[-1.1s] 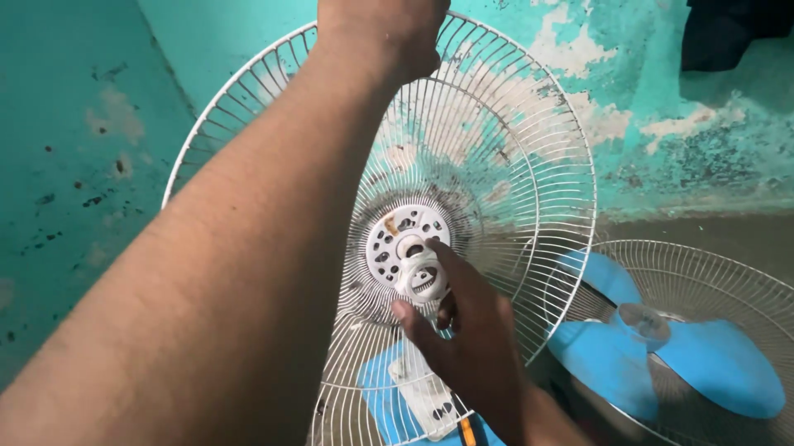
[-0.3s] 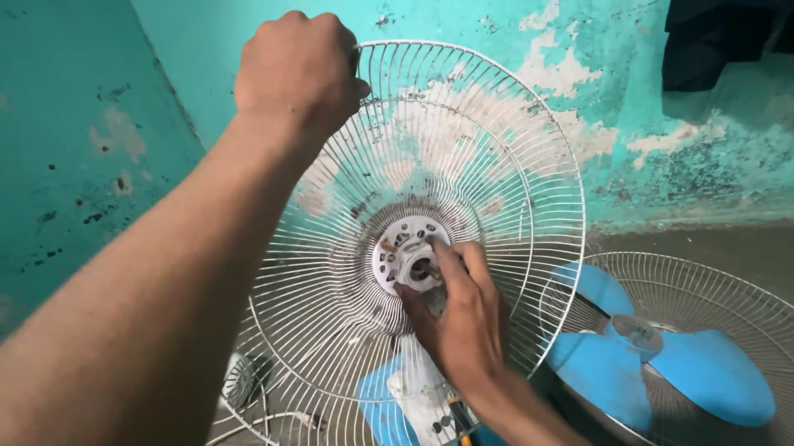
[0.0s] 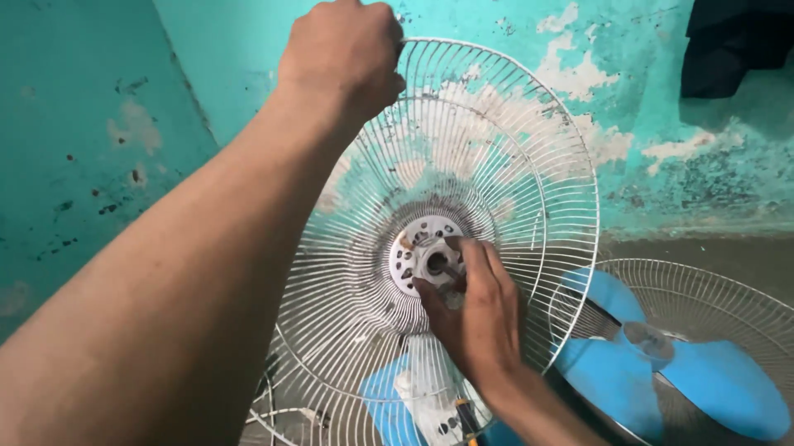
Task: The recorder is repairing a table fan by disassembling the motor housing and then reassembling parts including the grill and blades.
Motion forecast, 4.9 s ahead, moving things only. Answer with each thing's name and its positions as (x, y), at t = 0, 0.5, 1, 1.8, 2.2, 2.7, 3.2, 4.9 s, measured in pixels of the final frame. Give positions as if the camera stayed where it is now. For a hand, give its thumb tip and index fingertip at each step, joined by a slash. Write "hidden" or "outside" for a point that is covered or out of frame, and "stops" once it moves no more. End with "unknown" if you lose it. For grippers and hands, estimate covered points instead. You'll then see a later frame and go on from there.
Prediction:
white plastic lock nut: (438, 263) (428, 271) (428, 268) (427, 268) (429, 267) (426, 268) (426, 269) (419, 267)
left hand: (391, 85)/(386, 58) (421, 92)/(422, 65) (417, 91)/(412, 61) (412, 90)/(408, 61) (414, 84)/(413, 58) (415, 88)/(412, 59) (410, 82)/(413, 57) unknown
right hand: (421, 284)/(446, 243) (410, 292)/(439, 248) (416, 294)/(437, 251) (418, 290)/(445, 287) (419, 302)/(448, 274) (416, 293)/(445, 267) (414, 292)/(449, 302) (427, 314)/(449, 265)

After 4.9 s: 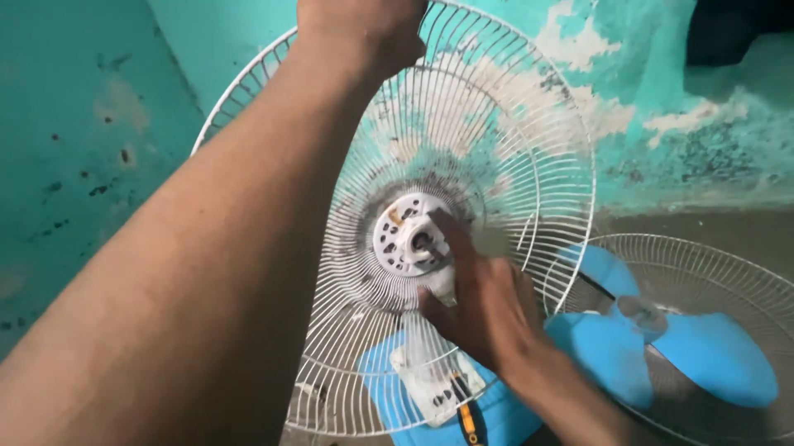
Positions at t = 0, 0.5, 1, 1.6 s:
right hand: (428, 288)/(451, 239) (437, 285)/(457, 235) (425, 290)/(449, 246) (424, 248)/(450, 250)

